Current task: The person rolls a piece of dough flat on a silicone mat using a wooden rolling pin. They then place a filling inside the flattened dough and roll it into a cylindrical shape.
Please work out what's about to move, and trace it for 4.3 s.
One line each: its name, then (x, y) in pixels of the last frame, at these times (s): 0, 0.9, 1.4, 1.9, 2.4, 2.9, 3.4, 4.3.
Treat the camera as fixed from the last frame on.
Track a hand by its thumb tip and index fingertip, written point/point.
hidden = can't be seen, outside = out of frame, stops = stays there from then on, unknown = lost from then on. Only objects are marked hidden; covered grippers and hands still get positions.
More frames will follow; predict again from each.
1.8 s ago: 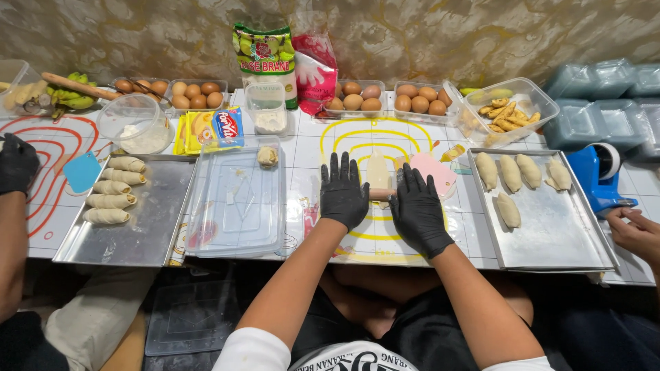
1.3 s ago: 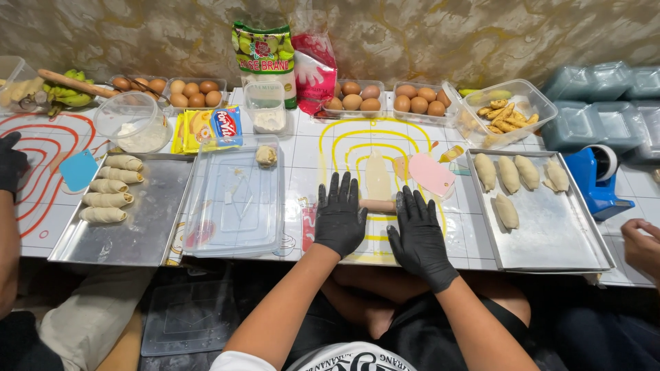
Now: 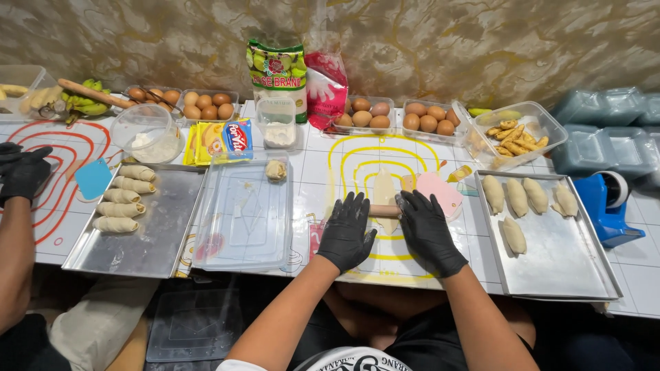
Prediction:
wooden rolling pin: (384, 211) (388, 167) (388, 170) (388, 160) (389, 151) (383, 151) (383, 145) (386, 178)
left hand: (375, 231)/(369, 201) (380, 139)/(361, 113) (379, 142)/(358, 119) (380, 124)/(360, 98) (382, 113)/(368, 88) (382, 111)/(370, 88) (381, 158)/(377, 155) (375, 205)/(372, 176)
right hand: (399, 219)/(398, 203) (394, 131)/(409, 102) (396, 137)/(410, 110) (393, 118)/(403, 93) (400, 103)/(406, 84) (392, 161)/(394, 152) (394, 149)/(402, 148) (397, 188)/(396, 169)

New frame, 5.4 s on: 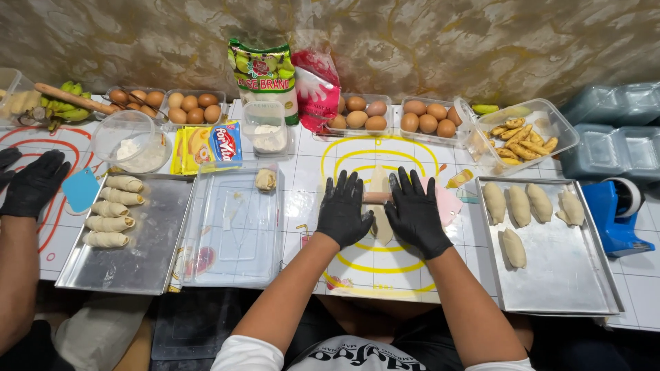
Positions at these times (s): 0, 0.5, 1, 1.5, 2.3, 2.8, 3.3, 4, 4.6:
wooden rolling pin: (378, 198) (381, 197) (385, 206) (388, 212) (384, 210) (388, 215) (388, 221) (423, 214) (444, 187)
left hand: (371, 214)/(361, 181) (370, 226)/(361, 188) (362, 251)/(360, 210) (361, 262)/(358, 220) (369, 238)/(359, 195) (363, 260)/(361, 217) (360, 276)/(361, 232) (371, 171)/(367, 155) (375, 170)/(377, 156)
right hand: (386, 206)/(392, 179) (384, 216)/(393, 185) (388, 247)/(392, 211) (389, 257)/(394, 219) (385, 232)/(394, 198) (388, 259)/(396, 220) (392, 273)/(398, 231) (433, 240)/(440, 221) (437, 227)/(445, 210)

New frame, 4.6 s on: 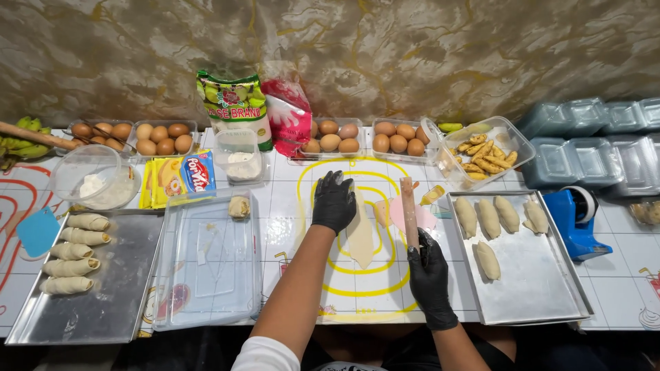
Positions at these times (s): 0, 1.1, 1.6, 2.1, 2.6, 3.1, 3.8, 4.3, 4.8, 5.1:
wooden rolling pin: (410, 216) (405, 214) (405, 215) (405, 221) (389, 212) (380, 225) stops
piece of pale dough: (360, 229) (359, 229) (358, 229) (360, 248) (372, 259) (359, 247) (357, 250) (369, 241) (362, 265) (363, 264)
left hand: (350, 192)/(351, 179) (353, 189)/(353, 185) (356, 192)/(359, 189) (368, 213)/(368, 213) (378, 242)/(379, 241) (358, 215)/(358, 211) (337, 208)/(341, 209) (350, 209)/(362, 232) (356, 222)/(364, 227) (356, 219)/(365, 225)
right hand: (413, 248)/(419, 230) (410, 248)/(417, 229) (410, 247)/(417, 229) (411, 247)/(418, 230) (397, 228)/(406, 220) (368, 250)/(364, 245) (374, 225)/(361, 214) (381, 227)/(368, 224) (379, 257)/(364, 257) (386, 268)/(367, 264)

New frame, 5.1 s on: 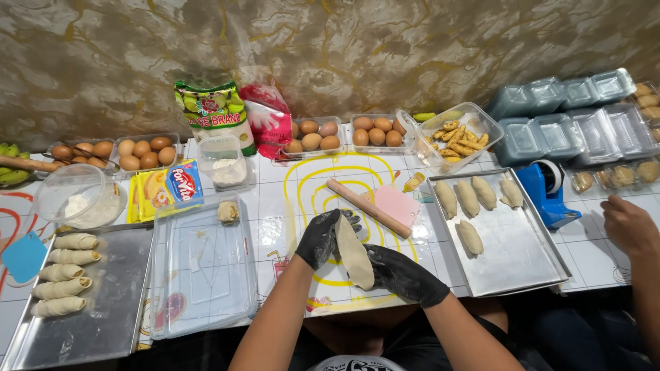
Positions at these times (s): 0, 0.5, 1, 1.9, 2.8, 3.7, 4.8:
piece of pale dough: (354, 253) (347, 247) (346, 247) (347, 249) (344, 247) (347, 243) (335, 225)
banana filling piece: hidden hidden hidden (429, 122) (325, 192) (325, 203) (324, 212)
left hand: (342, 209)/(351, 214) (330, 208)/(338, 209) (340, 210)/(343, 203) (343, 212)/(346, 203) (322, 197)/(333, 204) (333, 204)/(328, 192) (335, 207)/(332, 210)
right hand: (375, 253)/(358, 252) (374, 263)/(373, 246) (471, 117)/(471, 108) (440, 117)/(442, 111) (334, 217)/(339, 202) (324, 201)/(323, 195) (334, 219)/(330, 200)

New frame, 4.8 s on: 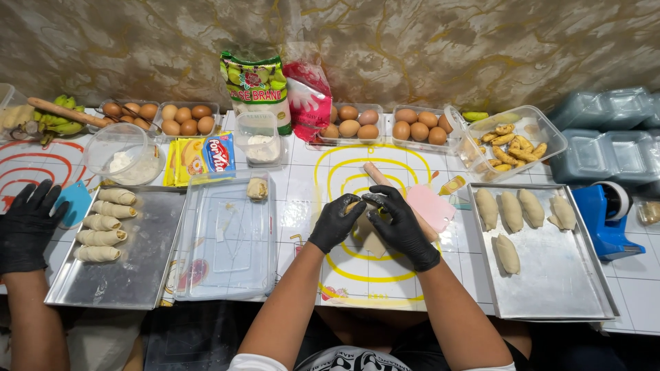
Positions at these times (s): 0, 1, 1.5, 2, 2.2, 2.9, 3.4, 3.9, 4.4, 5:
piece of pale dough: (364, 222) (370, 214) (370, 210) stops
left hand: (366, 202)/(362, 205) (369, 202)/(367, 201) (360, 200)/(366, 205) (363, 196)/(370, 198) (366, 195)/(375, 197) (367, 192)/(373, 187) (373, 196)/(376, 193) (366, 195)/(371, 197) stops
right hand: (364, 215)/(363, 195) (353, 212)/(360, 197) (365, 209)/(373, 195) (364, 206)/(370, 198) (364, 206)/(369, 202) (365, 205)/(368, 203) (365, 203)/(369, 203) (366, 202)/(368, 202) (372, 201)/(374, 202) (371, 199)/(375, 200)

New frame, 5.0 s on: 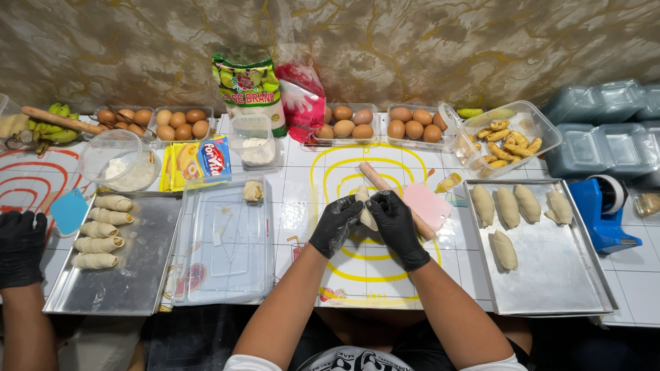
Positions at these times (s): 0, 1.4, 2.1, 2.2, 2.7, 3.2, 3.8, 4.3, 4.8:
piece of pale dough: (365, 208) (364, 208) (361, 202) (360, 203) (359, 202) (360, 203) (343, 204) (348, 214) (350, 214)
left hand: (365, 202)/(367, 197) (368, 208)/(368, 196) (364, 203)/(363, 190) (364, 204)/(363, 189) (363, 204)/(363, 187) (369, 209)/(369, 187) (354, 207)/(353, 187) (371, 215)/(357, 221) (374, 213)/(360, 224)
right hand: (366, 199)/(370, 200) (360, 196)/(366, 189) (356, 201)/(359, 184) (354, 201)/(358, 184) (356, 203)/(367, 181) (361, 206)/(361, 175) (389, 188)/(382, 182) (386, 194)/(377, 186) (380, 202)/(369, 189)

